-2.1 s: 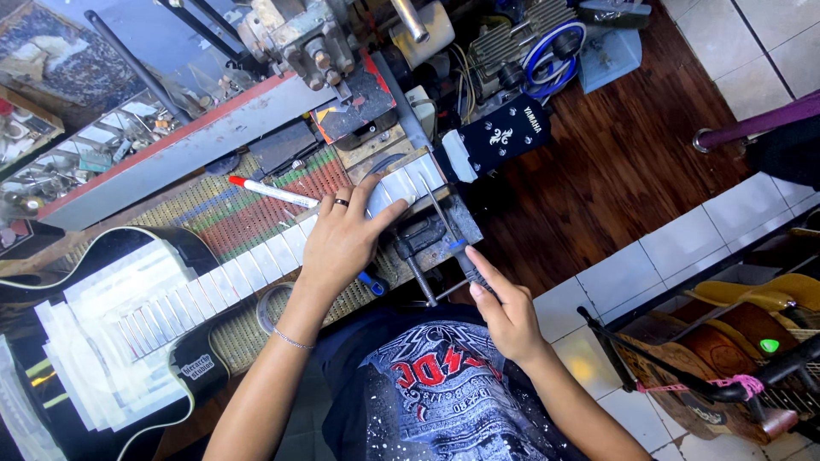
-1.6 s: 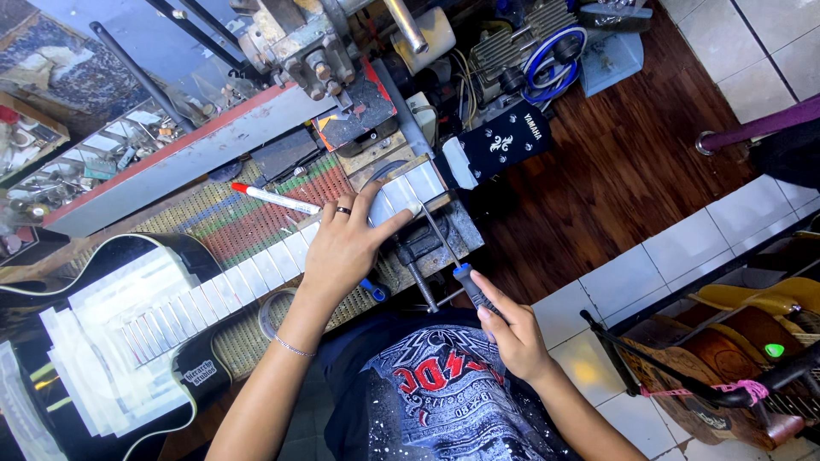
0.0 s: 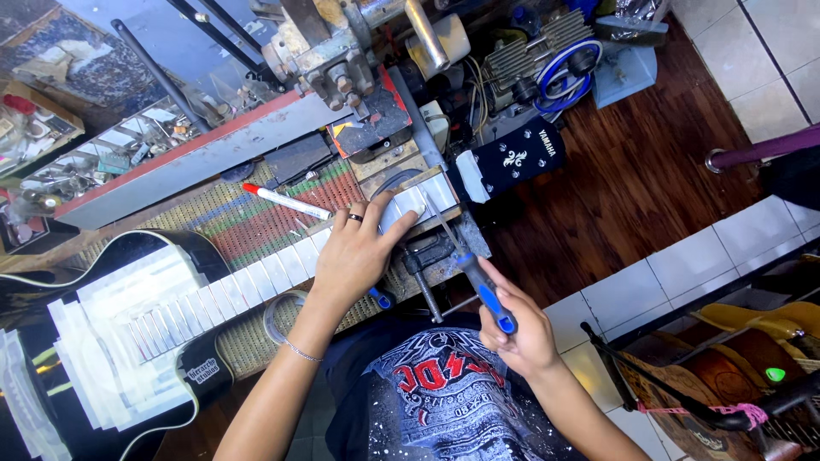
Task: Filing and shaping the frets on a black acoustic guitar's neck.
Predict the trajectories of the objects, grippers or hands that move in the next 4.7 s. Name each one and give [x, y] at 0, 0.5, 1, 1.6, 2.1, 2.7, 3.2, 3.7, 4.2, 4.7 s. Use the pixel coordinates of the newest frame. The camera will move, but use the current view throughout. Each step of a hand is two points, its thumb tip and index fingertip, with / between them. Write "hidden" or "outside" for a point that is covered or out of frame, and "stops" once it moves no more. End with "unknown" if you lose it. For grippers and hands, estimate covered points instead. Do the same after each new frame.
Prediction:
fret file with blue and grey handle: [466, 261] [483, 262] [455, 251] [462, 278] [461, 274] [447, 258] [452, 267] [469, 274] stops
right hand: [498, 295]/[476, 261] [515, 302]/[495, 261] [484, 289]/[467, 253] [473, 325]/[469, 287] [469, 319]/[463, 282] [456, 310]/[446, 270] [462, 315]/[461, 271] [499, 313]/[484, 277] [489, 313]/[477, 278] [494, 312]/[483, 282]

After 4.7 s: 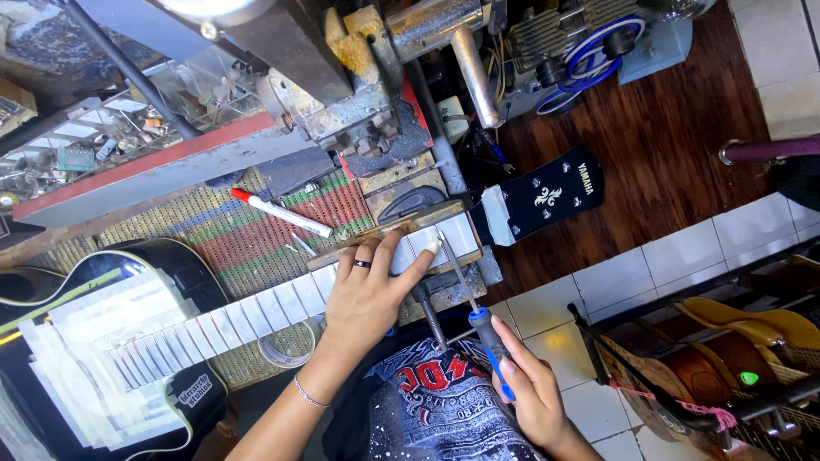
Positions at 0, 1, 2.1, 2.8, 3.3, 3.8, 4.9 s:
fret file with blue and grey handle: [478, 314] [461, 284] [463, 309] [462, 312] [472, 317] [475, 316] [463, 291]
right hand: [506, 362]/[495, 321] [485, 339]/[476, 295] [471, 362]/[473, 323] [470, 367]/[473, 325] [493, 368]/[487, 325] [497, 366]/[488, 322] [484, 347]/[479, 304]

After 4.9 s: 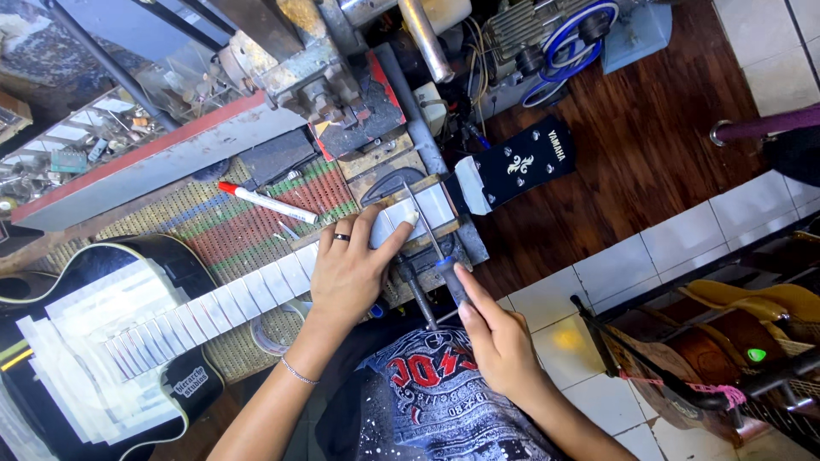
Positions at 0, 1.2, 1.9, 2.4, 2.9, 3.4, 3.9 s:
fret file with blue and grey handle: [445, 261] [449, 262] [454, 279] [450, 273] [333, 218] [311, 208] [340, 215]
left hand: [385, 246]/[407, 223] [381, 246]/[407, 223] [385, 249]/[409, 234] [386, 248]/[385, 215] [388, 252]/[349, 220] [280, 219]/[255, 193] [302, 225]/[294, 202]
right hand: [468, 313]/[460, 272] [477, 305]/[464, 266] [481, 322]/[471, 284] [469, 328]/[465, 281] [380, 247]/[353, 212] [341, 223]/[327, 197] [378, 211]/[355, 173]

